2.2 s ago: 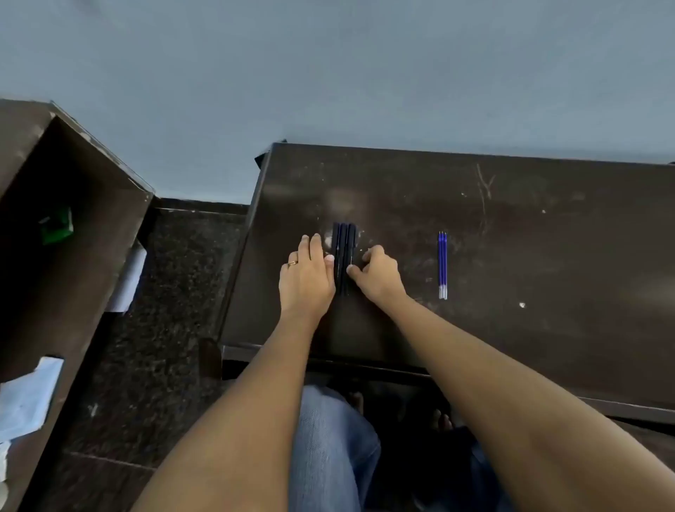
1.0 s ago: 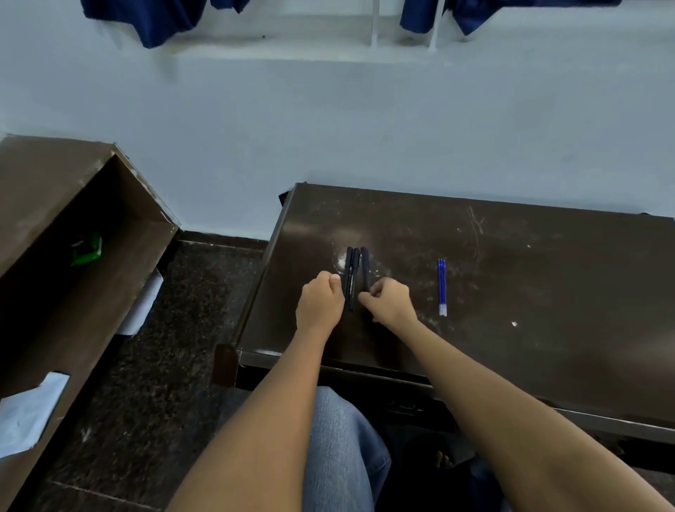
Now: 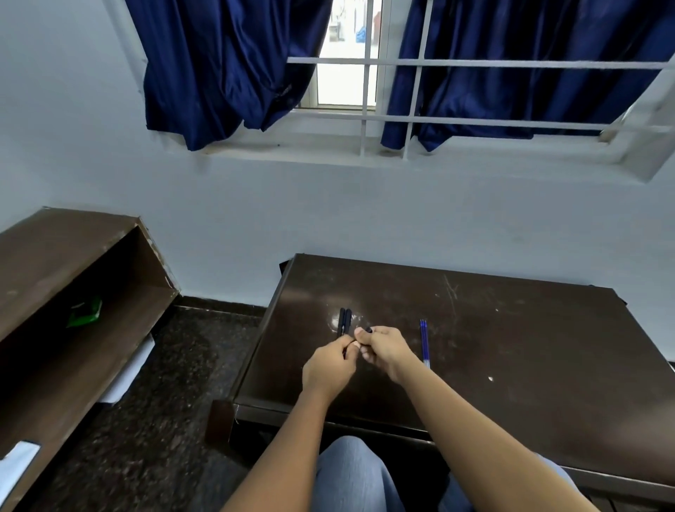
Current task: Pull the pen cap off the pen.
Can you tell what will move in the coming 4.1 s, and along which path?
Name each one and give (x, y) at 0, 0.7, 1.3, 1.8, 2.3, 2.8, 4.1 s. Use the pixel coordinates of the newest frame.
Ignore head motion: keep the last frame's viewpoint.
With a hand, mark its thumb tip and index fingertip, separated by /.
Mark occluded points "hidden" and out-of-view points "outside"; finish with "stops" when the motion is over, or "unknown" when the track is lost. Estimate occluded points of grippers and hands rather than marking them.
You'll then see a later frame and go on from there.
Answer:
black pen barrel: (353, 342) (337, 326) (352, 323) (360, 322) (360, 313) (364, 306) (369, 311)
black pen cap: (367, 331) (359, 347) hidden hidden hidden hidden (366, 348)
blue-tipped pen grip section: hidden (338, 319) (359, 311) (369, 308) (367, 297) (367, 294) (393, 288)
left hand: (354, 342)/(357, 353) (334, 330)/(344, 338) (356, 323)/(363, 335) (360, 323)/(368, 334) (365, 312)/(372, 322) (363, 308)/(375, 314) (365, 306)/(375, 308)
right hand: (357, 332)/(357, 341) (362, 351)/(362, 344) (353, 316)/(357, 326) (364, 316)/(359, 314) (354, 302)/(358, 307) (369, 304)/(365, 304) (390, 291)/(387, 284)

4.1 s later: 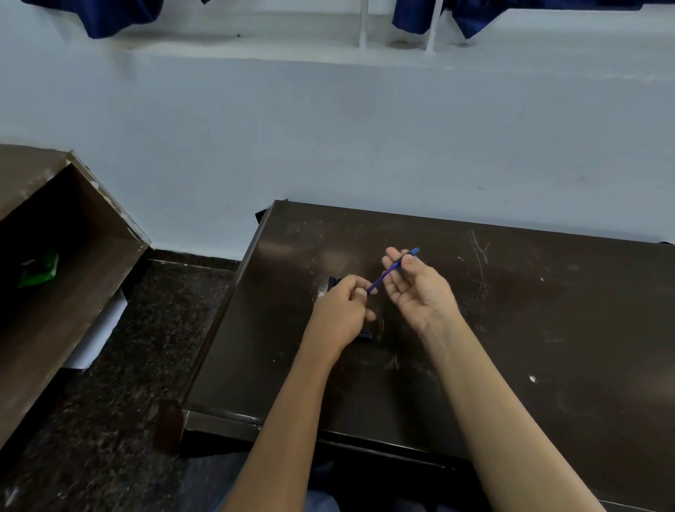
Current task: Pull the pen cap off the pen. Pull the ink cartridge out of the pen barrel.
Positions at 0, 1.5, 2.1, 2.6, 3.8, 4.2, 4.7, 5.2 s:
black pen barrel: (367, 291) (345, 292) (340, 292) (343, 293) hidden (356, 291) stops
blue-tipped pen grip section: (404, 259) (360, 329) stops
blue ink cartridge: (381, 279) (354, 269) (341, 251) (344, 257) (349, 257) (362, 262) stops
blue ink cartridge: (438, 315) (438, 315) (438, 315) (438, 315) (438, 315) (438, 315) (440, 331) (417, 256)
left hand: (361, 285)/(376, 286) (343, 293)/(351, 289) (335, 293)/(350, 289) (335, 294)/(354, 290) (348, 297)/(348, 288) (354, 287)/(358, 286) (354, 291)/(356, 289) (353, 292)/(370, 301)
right hand: (400, 260)/(395, 250) (363, 276)/(356, 269) (377, 258)/(363, 256) (380, 260)/(369, 258) (385, 256)/(374, 248) (433, 292)/(441, 296) (431, 323)/(451, 327) (423, 246)/(414, 251)

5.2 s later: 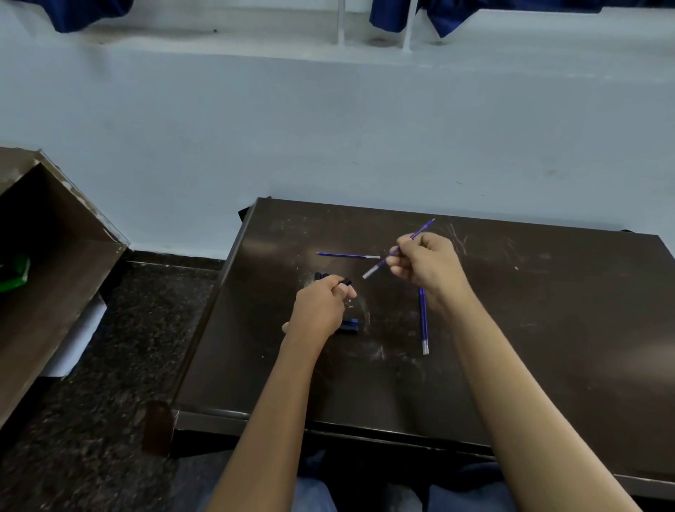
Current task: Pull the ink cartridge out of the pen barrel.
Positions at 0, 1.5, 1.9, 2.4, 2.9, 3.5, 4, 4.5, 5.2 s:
black pen barrel: (345, 283) (321, 262) (325, 267) (333, 262) (358, 267) (371, 271) (365, 271) stops
blue-tipped pen grip section: (350, 323) (350, 323) (338, 320) (371, 264) (424, 239) (436, 236) (430, 236) (406, 236) (399, 246)
blue ink cartridge: (399, 249) (331, 245) (336, 252) (347, 248) (384, 252) (398, 257) (393, 257) (388, 256) hidden
left hand: (339, 287)/(355, 294) (315, 264)/(332, 272) (320, 268)/(335, 276) (328, 263)/(344, 272) (361, 262)/(369, 263) (374, 264)/(383, 265) (371, 264)/(379, 264) (361, 260)/(376, 276) (367, 268)/(374, 266)
right hand: (404, 240)/(396, 245) (347, 307)/(336, 295) (343, 323)/(342, 310) (371, 266)/(366, 265) (423, 232)/(413, 229) (434, 228)/(427, 224) (428, 229)/(426, 224) (405, 229)/(399, 227) (395, 240)/(391, 241)

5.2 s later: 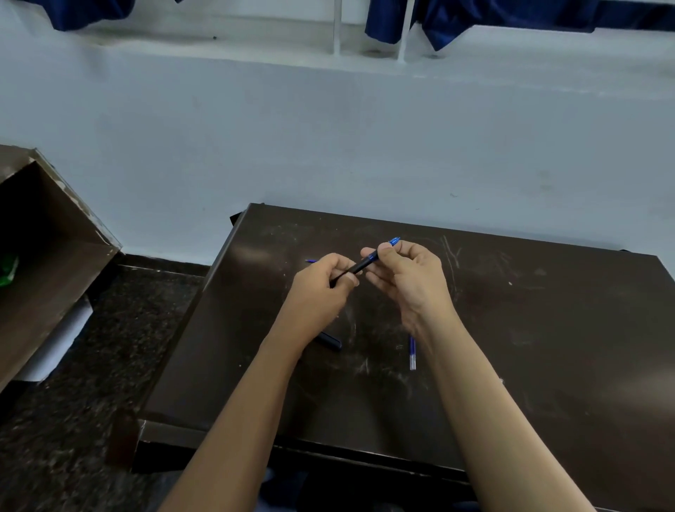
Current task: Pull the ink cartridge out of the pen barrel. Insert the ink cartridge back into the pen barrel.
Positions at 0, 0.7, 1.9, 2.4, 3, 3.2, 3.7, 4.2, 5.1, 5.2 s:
black pen barrel: (348, 273) (349, 279) (341, 277) (335, 279) (310, 290) (311, 292) (322, 291) (329, 290) (342, 278) (339, 275)
black pen cap: (330, 341) (330, 341) (330, 341) (330, 341) (338, 330) (340, 327) (374, 273) (348, 284) (354, 268) (347, 258)
blue-tipped pen grip section: (382, 250) (377, 256) (358, 263) (349, 266) (325, 284) (326, 287) (337, 284) hidden hidden hidden
left hand: (351, 274)/(358, 273) (337, 257)/(347, 277) (339, 268)/(344, 287) (332, 278)/(348, 295) (302, 294)/(307, 300) (302, 295)/(308, 299) (308, 291)/(323, 301) (328, 283)/(333, 307) (337, 271)/(351, 296) (330, 275)/(347, 289)
right hand: (380, 245)/(377, 247) (377, 251)/(375, 252) (350, 256)/(350, 267) (344, 262)/(337, 268) (322, 343)/(326, 318) (335, 328)/(338, 317) (383, 277)/(370, 269) (355, 286)/(339, 279) (359, 271)/(344, 256) (357, 263)/(366, 246)

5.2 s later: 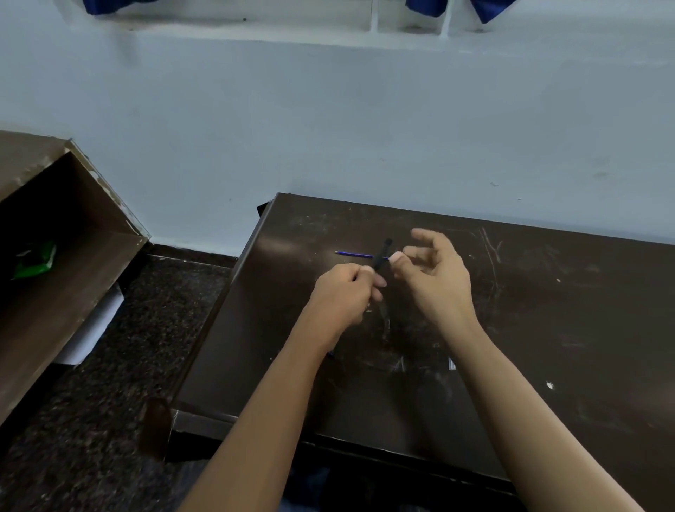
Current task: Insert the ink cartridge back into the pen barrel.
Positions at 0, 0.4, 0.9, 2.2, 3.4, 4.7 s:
black pen barrel: (377, 267) (369, 273) (375, 285) (378, 338) stops
black pen cap: (385, 249) (373, 253) (384, 259) (386, 285) stops
black pen with blue tip: (335, 336) (335, 336) (335, 336) (335, 336) (331, 269) (352, 285)
black pen cap: hidden hidden hidden (342, 283) (346, 252) (375, 278)
left hand: (368, 267)/(385, 283) (359, 277)/(360, 276) (363, 286)/(366, 290) (324, 277)/(318, 270) (335, 269)/(335, 280) (369, 274)/(352, 294)
right hand: (396, 255)/(406, 237) (367, 293)/(372, 295) (363, 304)/(366, 300) (348, 324)/(348, 299) (337, 306)/(341, 297) (378, 262)/(373, 281)

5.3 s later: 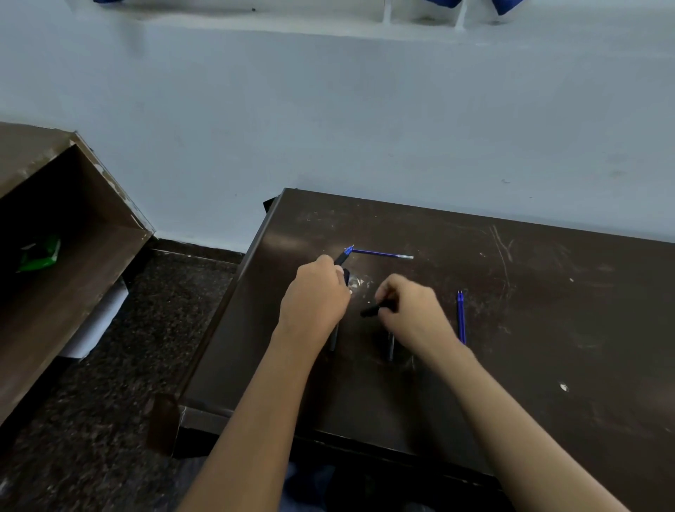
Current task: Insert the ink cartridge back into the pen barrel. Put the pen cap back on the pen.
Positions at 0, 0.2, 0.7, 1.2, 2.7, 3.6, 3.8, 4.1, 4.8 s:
black pen with blue tip: (342, 259) (346, 258) (358, 265) (374, 286) (386, 268) (383, 269) (381, 267) (380, 265) (377, 270)
black pen cap: (376, 309) (372, 317) (363, 338) stops
left hand: (334, 260)/(334, 275) (338, 260)/(337, 276) (349, 268)/(347, 286) (391, 290)/(372, 305) (375, 269)/(376, 279) (373, 266)/(378, 271) (373, 265)/(378, 268) (367, 261)/(374, 265) (365, 267)/(373, 270)
right hand: (386, 309)/(378, 300) (369, 328)/(361, 318) (372, 278)/(369, 291) (373, 266)/(378, 284) (395, 265)/(383, 248) (387, 264)/(383, 248) (378, 262)/(377, 265) (382, 269)/(378, 265) (384, 263)/(379, 264)

